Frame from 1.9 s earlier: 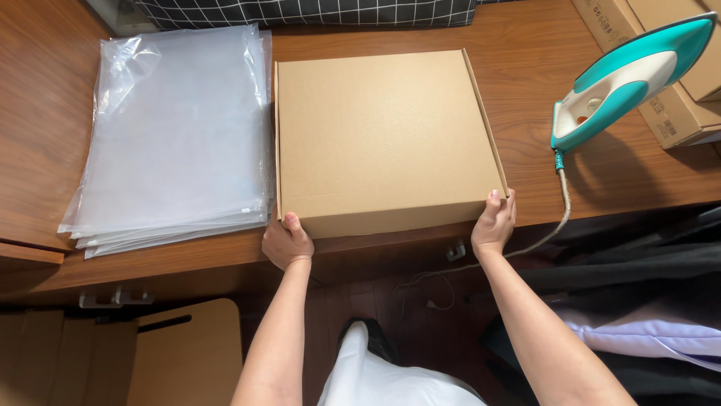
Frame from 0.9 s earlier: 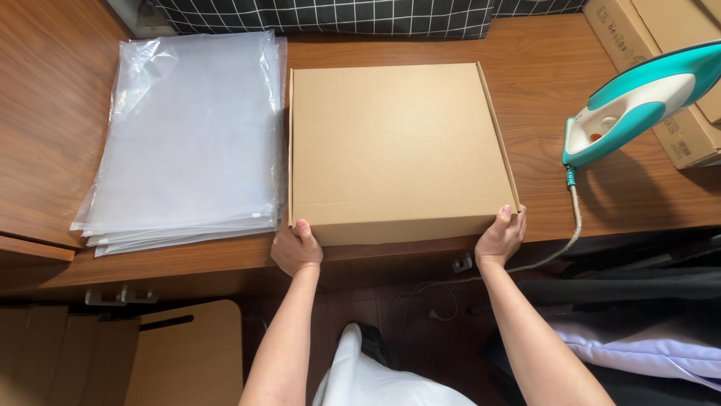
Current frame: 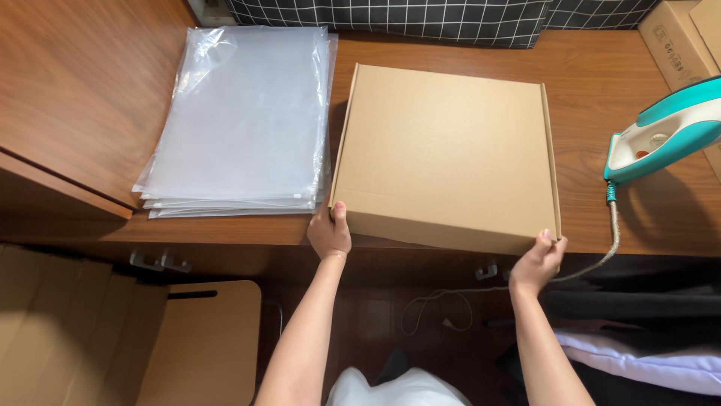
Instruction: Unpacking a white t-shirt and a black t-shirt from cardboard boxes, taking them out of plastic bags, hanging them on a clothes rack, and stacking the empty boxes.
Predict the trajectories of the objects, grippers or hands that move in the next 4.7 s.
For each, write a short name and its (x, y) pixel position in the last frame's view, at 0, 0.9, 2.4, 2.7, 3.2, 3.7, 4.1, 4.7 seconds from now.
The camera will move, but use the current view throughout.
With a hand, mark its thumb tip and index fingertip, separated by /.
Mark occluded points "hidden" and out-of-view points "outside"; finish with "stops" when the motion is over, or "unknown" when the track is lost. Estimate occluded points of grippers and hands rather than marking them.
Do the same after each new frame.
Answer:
flat brown cardboard box: (447, 156) (434, 203) (220, 352) (202, 384) outside outside outside (155, 393)
left hand: (338, 204)/(328, 187) (319, 263)/(312, 244) outside outside outside outside outside outside
right hand: (547, 232)/(541, 237) (541, 284)/(540, 281) (402, 330)/(394, 309) (378, 317)/(376, 306) (339, 329)/(343, 329) (298, 331)/(302, 325) (293, 319)/(293, 311) (284, 274)/(290, 267)

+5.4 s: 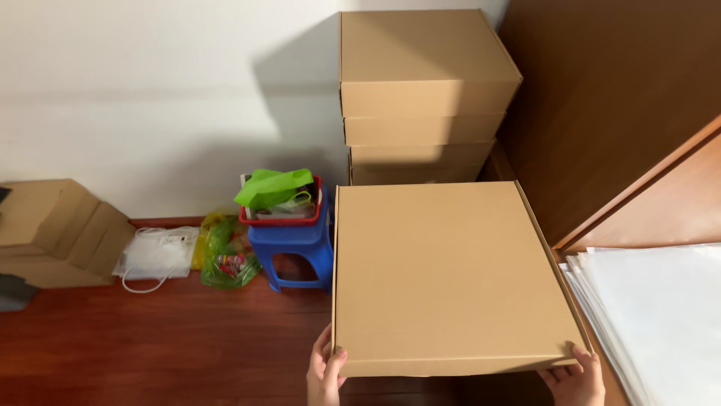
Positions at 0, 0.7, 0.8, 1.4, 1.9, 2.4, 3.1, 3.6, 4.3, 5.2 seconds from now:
flat brown cardboard box: (448, 271) (452, 258) (445, 245) (422, 225) (431, 205) (441, 195) (443, 167) (448, 117) (442, 95) (431, 39)
left hand: (339, 353)/(329, 327) (340, 334)/(330, 308) (335, 321)/(325, 297) (315, 300)/(310, 278) (332, 290)/(323, 270) (351, 297)/(333, 277) (346, 292)/(324, 268) (313, 240)/(296, 216) (315, 167)/(311, 150) (336, 85)/(331, 89)
right hand: (573, 352)/(579, 355) (577, 340)/(579, 342) (577, 327)/(570, 324) (547, 303)/(546, 306) (558, 273)/(548, 267) (570, 254)/(564, 253) (580, 239)/(575, 241) (606, 215)/(588, 187) (577, 173)/(569, 156) (551, 74)/(545, 85)

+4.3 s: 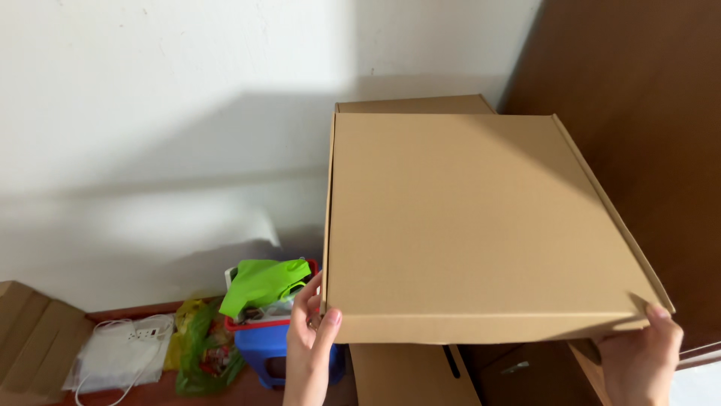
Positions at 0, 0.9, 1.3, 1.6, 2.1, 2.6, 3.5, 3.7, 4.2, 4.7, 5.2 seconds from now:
flat brown cardboard box: (475, 217) (445, 141) (438, 119) stops
left hand: (332, 313)/(320, 278) (347, 203)/(337, 199) (340, 174)/(337, 182) (335, 177)/(333, 185) (339, 181)/(345, 197) (352, 211)/(333, 199) (329, 237)/(324, 220) (318, 241)/(320, 225) (321, 255)/(331, 239) (391, 281)/(401, 267) (452, 308)/(464, 297)
right hand: (649, 309)/(621, 273) (579, 175)/(566, 179) (559, 149)/(547, 158) (557, 154)/(562, 157) (553, 156)/(541, 162) (554, 192)/(551, 181) (505, 232)/(509, 213) (500, 245)/(501, 226) (510, 293)/(512, 272) (598, 394)/(603, 373) outside

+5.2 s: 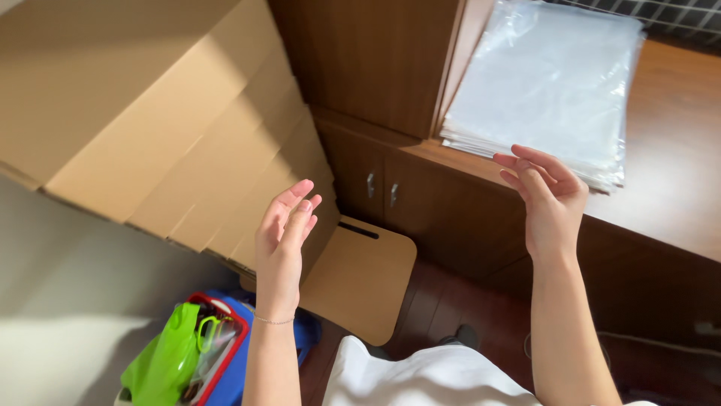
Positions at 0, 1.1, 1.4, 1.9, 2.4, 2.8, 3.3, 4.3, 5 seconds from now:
left hand: (303, 205)/(307, 187) (563, 165)/(559, 154) (573, 158)/(574, 147) (586, 110)/(588, 106) (566, 104)/(572, 99) (568, 107)/(575, 102) (601, 97)/(604, 93) (668, 110)/(665, 102) outside/(720, 94)
right hand: (514, 169)/(508, 152) outside outside outside outside outside outside outside outside

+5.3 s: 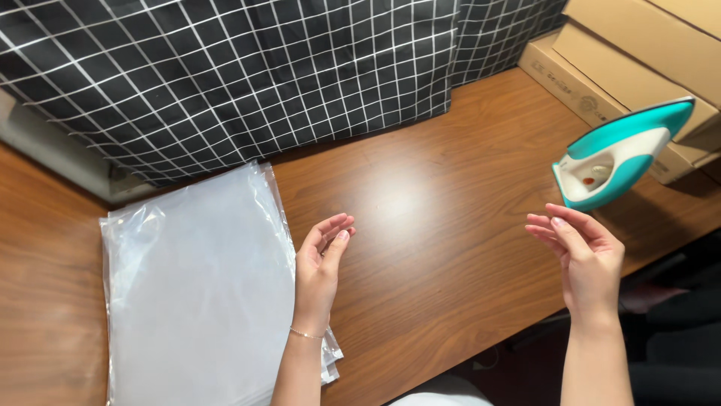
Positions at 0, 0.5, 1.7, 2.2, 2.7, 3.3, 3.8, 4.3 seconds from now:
left hand: (340, 235)/(343, 220) (344, 246)/(349, 231) (429, 281)/(440, 264) (539, 356)/(549, 336) outside outside outside outside
right hand: (551, 222)/(544, 212) (561, 264)/(555, 252) outside outside outside unknown

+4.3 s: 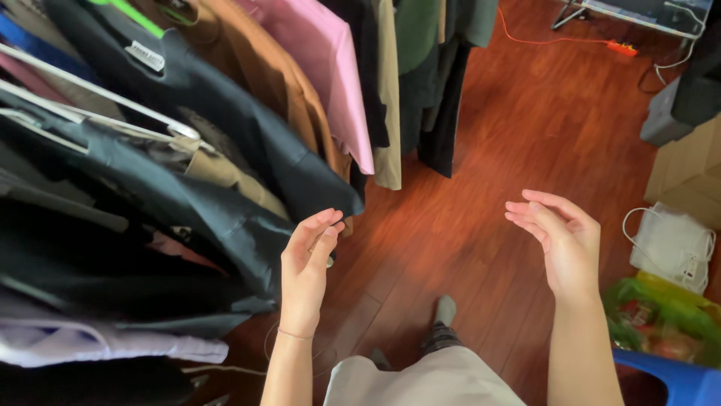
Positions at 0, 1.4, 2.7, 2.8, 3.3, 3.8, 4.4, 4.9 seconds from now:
left hand: (327, 233)/(334, 218) (627, 46)/(625, 44) outside outside outside outside outside outside
right hand: (529, 207)/(521, 198) outside outside outside outside outside outside outside

